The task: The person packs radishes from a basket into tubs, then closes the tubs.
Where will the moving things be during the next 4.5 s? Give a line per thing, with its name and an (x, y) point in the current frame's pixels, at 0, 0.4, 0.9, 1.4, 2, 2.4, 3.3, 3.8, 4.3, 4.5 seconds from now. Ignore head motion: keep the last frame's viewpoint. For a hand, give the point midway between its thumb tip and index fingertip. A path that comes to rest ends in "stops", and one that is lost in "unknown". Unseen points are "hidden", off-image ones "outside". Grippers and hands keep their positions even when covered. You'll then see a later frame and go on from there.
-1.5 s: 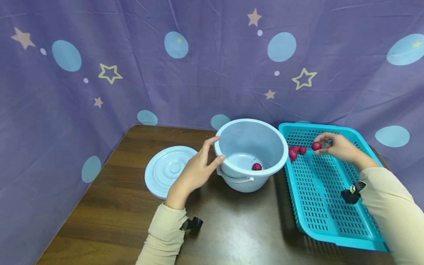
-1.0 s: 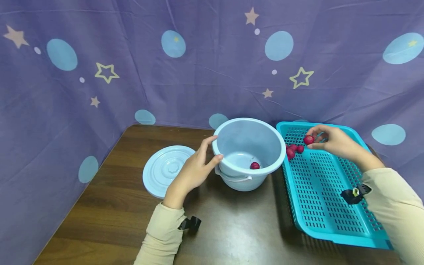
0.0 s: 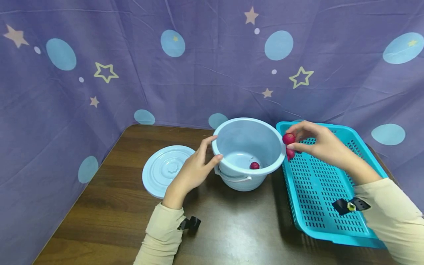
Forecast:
round red radish: (288, 139) (274, 143) (259, 150) (257, 151) (232, 155) stops
right hand: (282, 140) (268, 145) (253, 153) (252, 153) (271, 146) (285, 149) (297, 145) (298, 144) (295, 146) (294, 147)

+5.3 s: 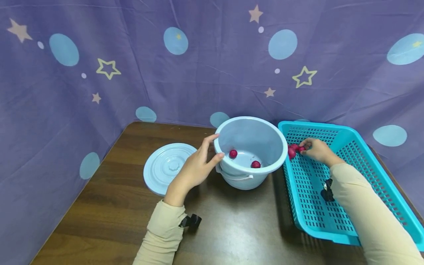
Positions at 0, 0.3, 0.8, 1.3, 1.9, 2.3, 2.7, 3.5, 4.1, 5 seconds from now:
round red radish: (301, 149) (302, 149) (302, 146) (303, 144) (300, 145) (297, 143) (289, 141) (269, 149) (265, 155) (246, 154)
right hand: (295, 150) (295, 150) (295, 146) (296, 144) (293, 145) (290, 143) (284, 141) (264, 150) (259, 156) (282, 141)

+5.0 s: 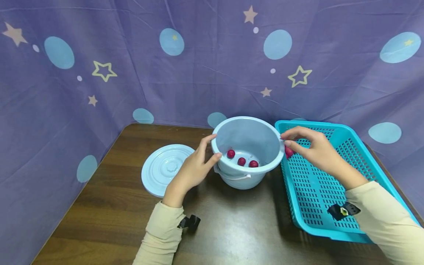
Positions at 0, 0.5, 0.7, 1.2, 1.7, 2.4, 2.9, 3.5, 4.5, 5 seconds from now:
round red radish: (294, 149) (294, 149) (294, 149) (294, 149) (294, 149) (294, 148) (294, 148) (300, 141) (296, 137) (292, 135)
right hand: (278, 140) (286, 140) (287, 139) (290, 140) (291, 146) (288, 150) (287, 150) (293, 142) (290, 138) (287, 137)

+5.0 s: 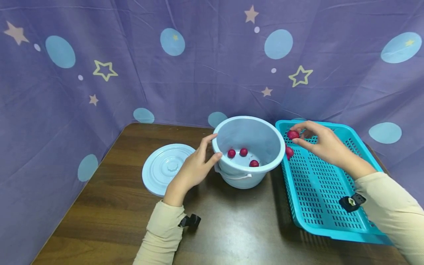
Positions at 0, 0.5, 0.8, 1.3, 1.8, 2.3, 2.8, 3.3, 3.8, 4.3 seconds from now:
round red radish: (293, 135) (282, 136) (276, 143) (268, 151) (257, 156) (246, 161) stops
right hand: (287, 136) (278, 139) (272, 145) (264, 154) (262, 155) (276, 144) (286, 145) (283, 155) (282, 157) (279, 157)

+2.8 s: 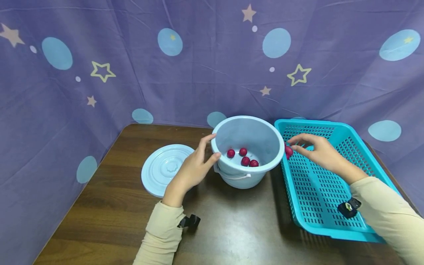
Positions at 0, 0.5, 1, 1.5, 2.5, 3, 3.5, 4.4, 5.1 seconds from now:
oval red radish: (289, 152) (289, 153) (289, 153) (289, 154) (290, 151) (297, 144) (296, 142) (280, 143) (264, 151)
right hand: (285, 145) (282, 154) (281, 156) (279, 156) (285, 151) (291, 143) (291, 142) (276, 144) (261, 153)

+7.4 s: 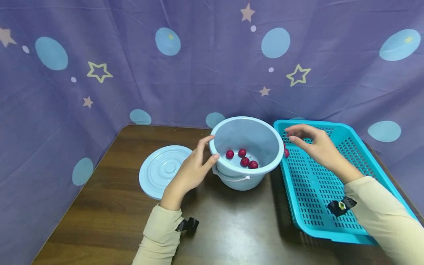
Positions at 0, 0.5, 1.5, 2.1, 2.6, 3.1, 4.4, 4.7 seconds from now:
large red radish: (286, 152) (286, 152) (286, 152) (287, 150) (287, 149) (288, 148) (291, 143) (289, 142)
right hand: (282, 134) (282, 134) (280, 150) (278, 154) (279, 151) (283, 149) (287, 144) (284, 143)

